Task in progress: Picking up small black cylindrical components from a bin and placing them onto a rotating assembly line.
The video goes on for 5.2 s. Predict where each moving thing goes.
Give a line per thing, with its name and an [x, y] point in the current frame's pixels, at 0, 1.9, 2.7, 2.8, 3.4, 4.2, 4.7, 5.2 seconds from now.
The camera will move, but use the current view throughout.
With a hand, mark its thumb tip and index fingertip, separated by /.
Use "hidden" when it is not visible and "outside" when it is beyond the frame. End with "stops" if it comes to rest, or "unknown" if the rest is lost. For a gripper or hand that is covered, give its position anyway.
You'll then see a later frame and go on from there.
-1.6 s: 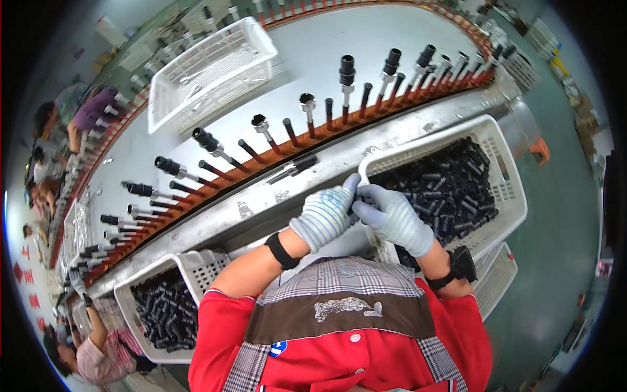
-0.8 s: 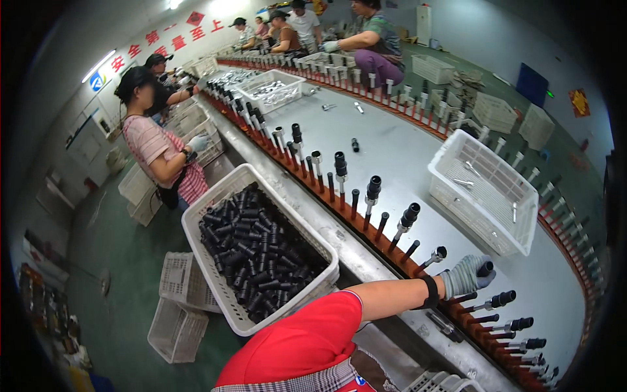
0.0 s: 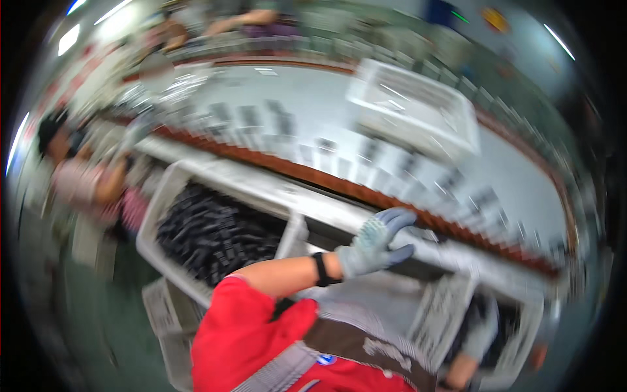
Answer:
black cylindrical component: hidden [425, 156] [374, 146] [365, 145] [302, 138] stops
black cylindrical component: hidden hidden hidden hidden hidden [375, 240] [419, 226] [369, 126]
left hand: [410, 250]/[413, 216] [399, 169]/[401, 163] [351, 144]/[347, 138] [340, 145]/[335, 139] [192, 218]/[191, 217] [366, 241]/[365, 229] [402, 230]/[414, 211] [379, 130]/[376, 137]
right hand: [488, 298]/[477, 289] [429, 175]/[431, 158] [319, 123]/[319, 126] [306, 122]/[308, 125] [361, 242]/[355, 234] [368, 256]/[375, 230] [415, 241]/[417, 222] [412, 204]/[408, 196]

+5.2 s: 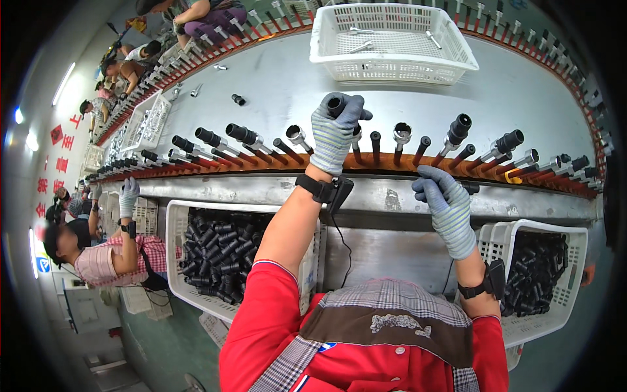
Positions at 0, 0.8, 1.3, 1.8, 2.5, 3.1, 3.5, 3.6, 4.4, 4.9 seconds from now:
black cylindrical component: [335, 106] [225, 146] [170, 175] [170, 175] [170, 175] hidden hidden hidden hidden hidden
black cylindrical component: hidden hidden hidden hidden [470, 247] [535, 173] [469, 164] [449, 166] [208, 201] [208, 201]
left hand: [357, 98]/[357, 105] [265, 119]/[271, 115] [190, 217]/[188, 212] [236, 234]/[230, 225] [456, 244]/[461, 211] [511, 147]/[506, 142] [460, 137]/[453, 128] [445, 139]/[438, 128] [254, 265]/[250, 258] [245, 257]/[244, 249]
right hand: [426, 180]/[419, 169] [235, 130]/[238, 125] [327, 226]/[316, 212] [376, 248]/[372, 240] [467, 241]/[462, 223] [536, 242]/[532, 232] [462, 141]/[462, 120] [426, 128]/[422, 118] [425, 241]/[421, 229] [421, 265]/[415, 258]

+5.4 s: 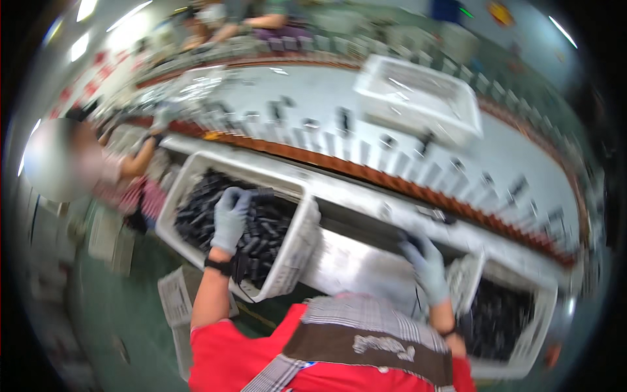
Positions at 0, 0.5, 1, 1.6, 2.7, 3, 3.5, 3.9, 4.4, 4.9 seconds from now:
black cylindrical component: [238, 199] [421, 233] [517, 209] [503, 236] [474, 156] [444, 143] [384, 124] [340, 113] [376, 126] [376, 126]
left hand: [255, 196]/[253, 202] [411, 246]/[417, 215] [524, 221]/[526, 212] [498, 252]/[505, 236] [483, 156]/[480, 162] [456, 148]/[454, 153] [404, 135]/[404, 135] [355, 115]/[354, 115] [373, 161]/[371, 144] [486, 258]/[489, 253]
right hand: [408, 250]/[407, 232] [421, 238]/[426, 227] [534, 269]/[535, 262] [509, 241]/[506, 239] [507, 184]/[500, 180] [468, 136]/[462, 134] [389, 127]/[392, 132] [477, 191]/[476, 187] [484, 305]/[488, 304] [481, 266]/[492, 246]

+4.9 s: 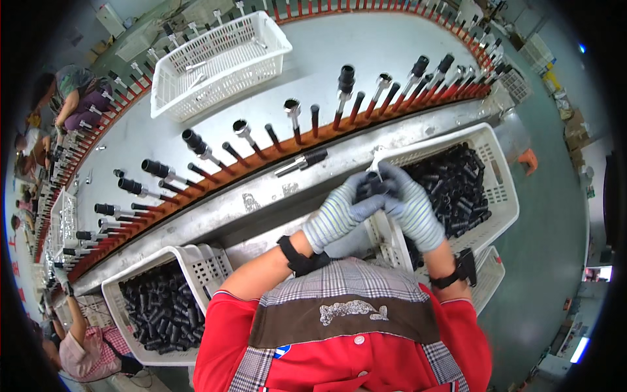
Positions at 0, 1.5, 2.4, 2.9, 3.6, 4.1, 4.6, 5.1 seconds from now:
black cylindrical component: [371, 186] [441, 51] [346, 66] [344, 79] [158, 151] [158, 151] [158, 151] hidden
black cylindrical component: hidden hidden hidden hidden [393, 183] [346, 95] [334, 68] [268, 93]
left hand: [377, 197]/[378, 183] [424, 57]/[418, 63] [331, 79]/[336, 75] [333, 83]/[329, 81] [324, 214]/[309, 181] [368, 104]/[365, 99] [349, 66]/[348, 72] [286, 89]/[284, 86]
right hand: [379, 203]/[378, 168] [445, 180]/[440, 165] [319, 72]/[322, 72] [466, 124]/[465, 124] [391, 186]/[388, 176] [399, 173]/[395, 156] [400, 167]/[393, 159] [263, 87]/[270, 83]

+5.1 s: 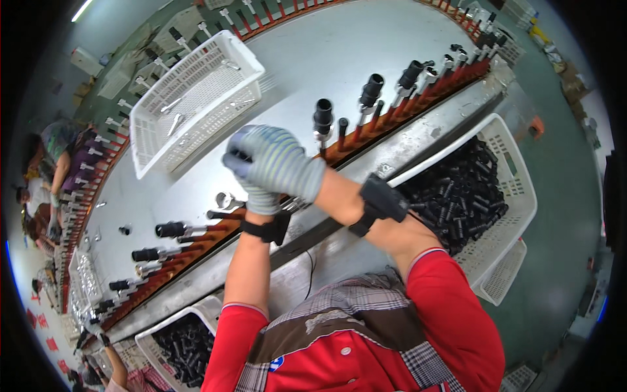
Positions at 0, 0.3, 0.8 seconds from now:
black cylindrical component: [240, 156] [227, 162] [185, 220]
left hand: [261, 141]/[258, 136] [250, 164]/[237, 157] [230, 242]/[194, 236]
right hand: [229, 162]/[237, 150] [209, 179]/[215, 177] [448, 183]/[449, 181]

